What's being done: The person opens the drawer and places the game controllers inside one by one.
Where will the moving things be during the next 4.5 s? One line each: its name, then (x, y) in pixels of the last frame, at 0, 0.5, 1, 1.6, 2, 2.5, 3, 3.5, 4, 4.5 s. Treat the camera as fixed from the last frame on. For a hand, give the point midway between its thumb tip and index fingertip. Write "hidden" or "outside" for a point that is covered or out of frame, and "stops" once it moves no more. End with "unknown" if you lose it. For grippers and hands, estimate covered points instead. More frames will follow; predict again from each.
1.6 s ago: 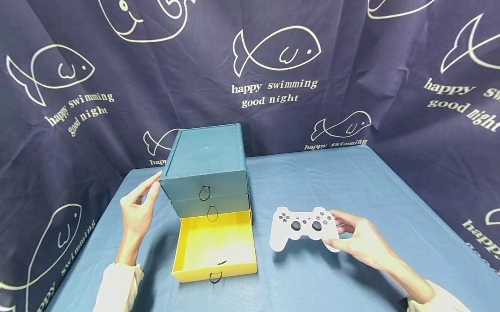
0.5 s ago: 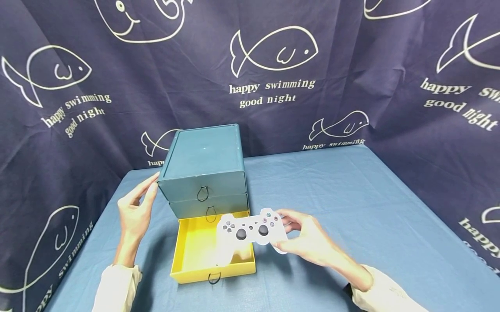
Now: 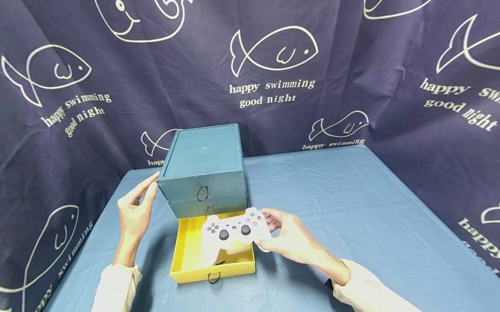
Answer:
white game controller: (234, 230) (224, 232) (218, 235) (213, 237) (213, 237) (212, 238) (211, 243) (211, 247) stops
right hand: (262, 230) (253, 232) (245, 234) (238, 235) (237, 235) (237, 235) (236, 236) (234, 232) (224, 267) (217, 288)

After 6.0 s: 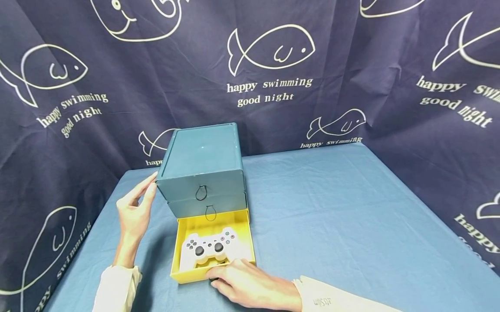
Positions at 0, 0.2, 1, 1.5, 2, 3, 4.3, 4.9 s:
white game controller: (210, 246) (210, 246) (210, 236) (211, 232) (210, 224) (209, 218) hidden hidden
yellow drawer with black loop handle: (212, 251) (213, 252) (213, 245) (213, 241) (213, 236) (212, 227) (212, 222) (211, 222)
right hand: (213, 286) (212, 287) (214, 272) (213, 264) (213, 253) (213, 235) (214, 227) (216, 231)

